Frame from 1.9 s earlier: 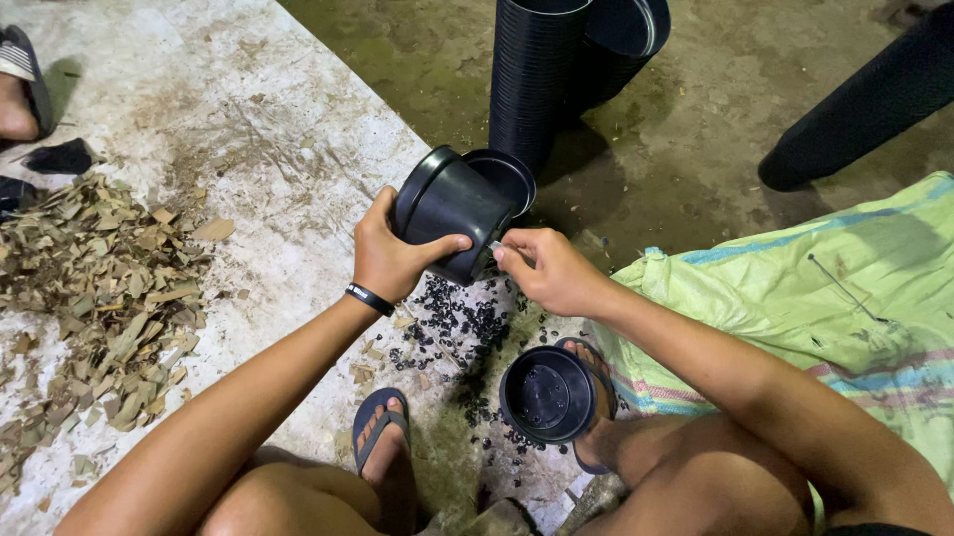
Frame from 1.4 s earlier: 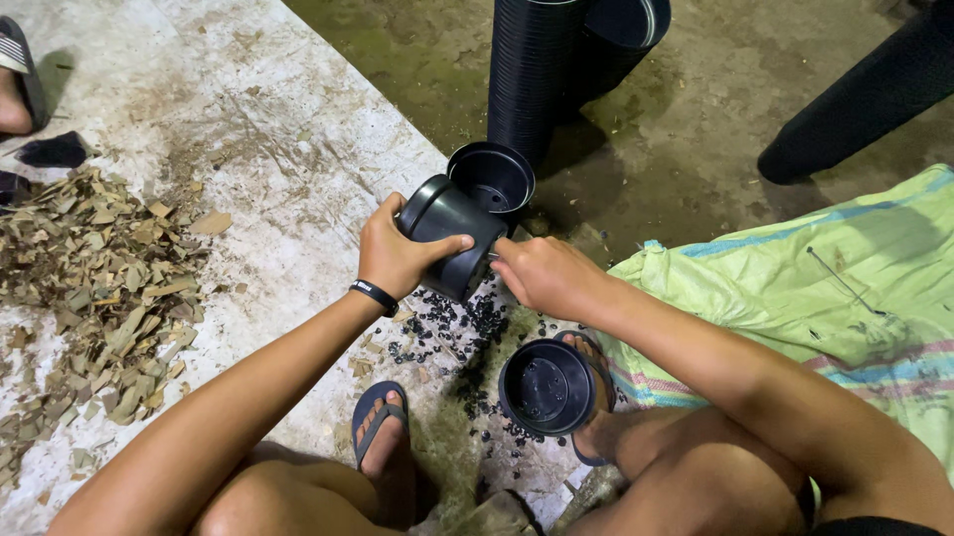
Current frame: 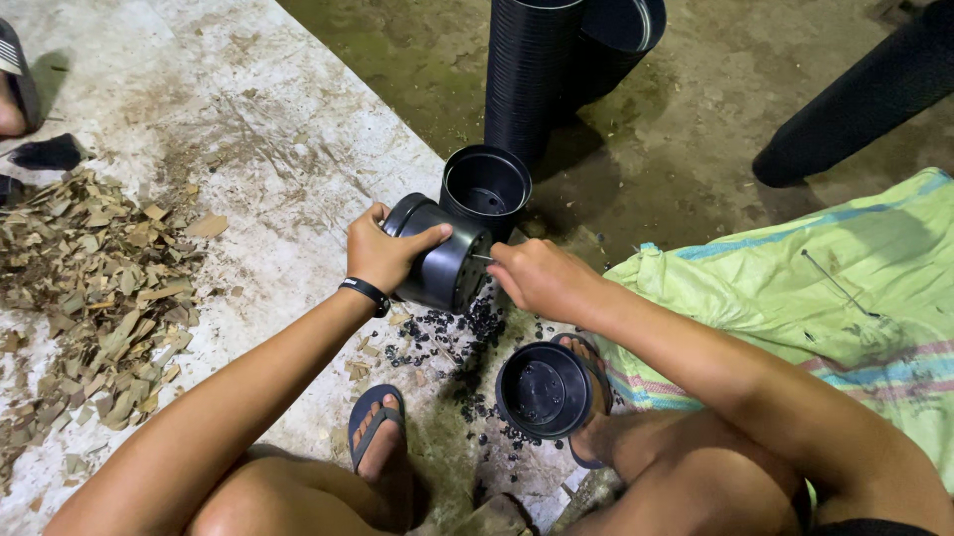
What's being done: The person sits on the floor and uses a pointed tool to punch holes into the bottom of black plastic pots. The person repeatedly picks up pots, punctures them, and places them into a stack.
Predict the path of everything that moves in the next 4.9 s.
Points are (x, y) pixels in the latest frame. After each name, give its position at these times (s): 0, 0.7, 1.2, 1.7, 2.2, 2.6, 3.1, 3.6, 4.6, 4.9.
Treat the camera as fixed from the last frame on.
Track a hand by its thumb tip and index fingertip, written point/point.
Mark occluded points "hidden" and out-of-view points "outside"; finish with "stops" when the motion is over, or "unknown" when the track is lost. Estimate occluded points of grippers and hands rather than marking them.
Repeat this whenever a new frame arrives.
black plastic pot: (437, 252) (436, 243) (447, 253) (473, 246) (485, 276) (476, 271) (469, 275) (473, 281) (450, 252) (444, 245)
small pointed knife: (493, 261) (514, 248) (525, 222) (531, 227) (515, 244) (540, 237) (534, 249) (522, 252) (520, 244) (525, 255)
left hand: (443, 231)/(400, 233) (423, 222)/(399, 228) (408, 213)/(409, 226) (427, 209)/(435, 215) (488, 345)/(466, 202) (481, 323)/(458, 203) (473, 327)/(457, 214) (476, 331)/(463, 221) (453, 316)/(489, 227) (445, 318)/(483, 229)
right hand: (490, 272)/(503, 269) (512, 260)/(521, 256) (535, 237)/(545, 234) (497, 310)/(521, 202) (501, 335)/(498, 222) (535, 248)/(556, 241) (531, 260)/(563, 257) (524, 259)/(553, 256) (515, 244)/(538, 269) (523, 241)/(534, 282)

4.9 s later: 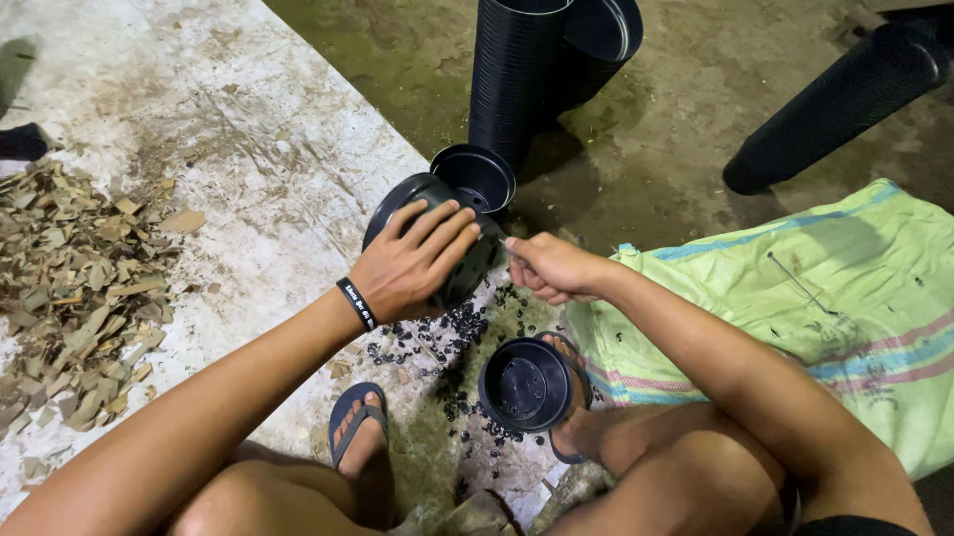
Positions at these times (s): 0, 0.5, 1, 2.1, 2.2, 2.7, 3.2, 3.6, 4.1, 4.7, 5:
black plastic pot: (432, 240) (424, 230) (424, 227) (429, 225) (423, 232) (435, 245) (436, 263) (436, 269) (434, 270) (417, 227) (419, 221)
small pointed knife: (511, 252) (506, 237) (509, 250) (512, 239) (508, 243) (506, 250) (509, 249) (480, 283) (470, 288) (473, 272) (489, 293)
left hand: (432, 312)/(472, 223) (441, 296)/(464, 214) (432, 267)/(461, 227) (443, 285)/(456, 216) (440, 304)/(439, 208) (444, 303)/(411, 189) (441, 316)/(419, 204) (441, 318)/(421, 209) (442, 319)/(423, 213) (437, 287)/(457, 203) (441, 262)/(461, 214)
right hand: (509, 238)/(520, 278) (510, 238)/(518, 245) (506, 246)/(506, 264) (514, 227)/(506, 258) (515, 231)/(505, 265) (510, 262)/(513, 251) (508, 263)/(516, 255) (496, 294)/(503, 282) (476, 294)/(482, 271) (477, 280)/(494, 283) (484, 287)/(492, 314)

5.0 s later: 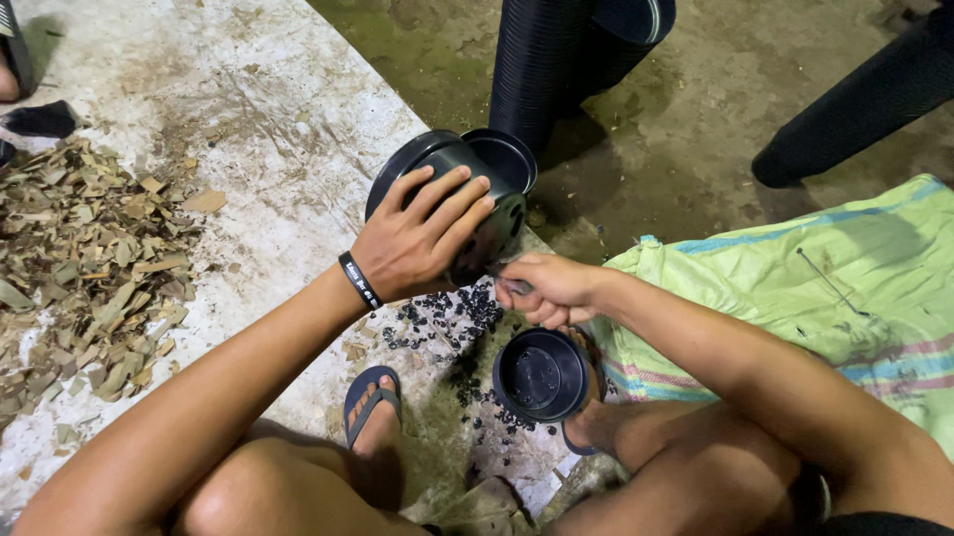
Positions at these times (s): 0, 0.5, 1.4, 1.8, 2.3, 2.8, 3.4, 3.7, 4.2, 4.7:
black plastic pot: (444, 205) (431, 188) (443, 191) (446, 216) (441, 212) (436, 206) (445, 222) (449, 227) (469, 221) (515, 134)
small pointed knife: (510, 281) (501, 270) (499, 259) (493, 274) (511, 262) (501, 265) (515, 251) (531, 238) (555, 213) (504, 171)
left hand: (464, 248)/(487, 200) (451, 245)/(458, 194) (472, 225)/(484, 177) (456, 283)/(484, 182) (457, 276)/(434, 170) (447, 281)/(458, 170) (453, 280)/(429, 165) (457, 286)/(426, 167) (475, 260)/(422, 163) (500, 354)/(507, 314)
right hand: (505, 276)/(512, 303) (497, 254)/(496, 286) (500, 260)/(513, 283) (493, 281)/(511, 282) (514, 266)/(514, 276) (491, 266)/(487, 270) (524, 264)/(527, 255) (539, 246)/(538, 245) (531, 221)/(544, 220) (517, 175)/(515, 170)

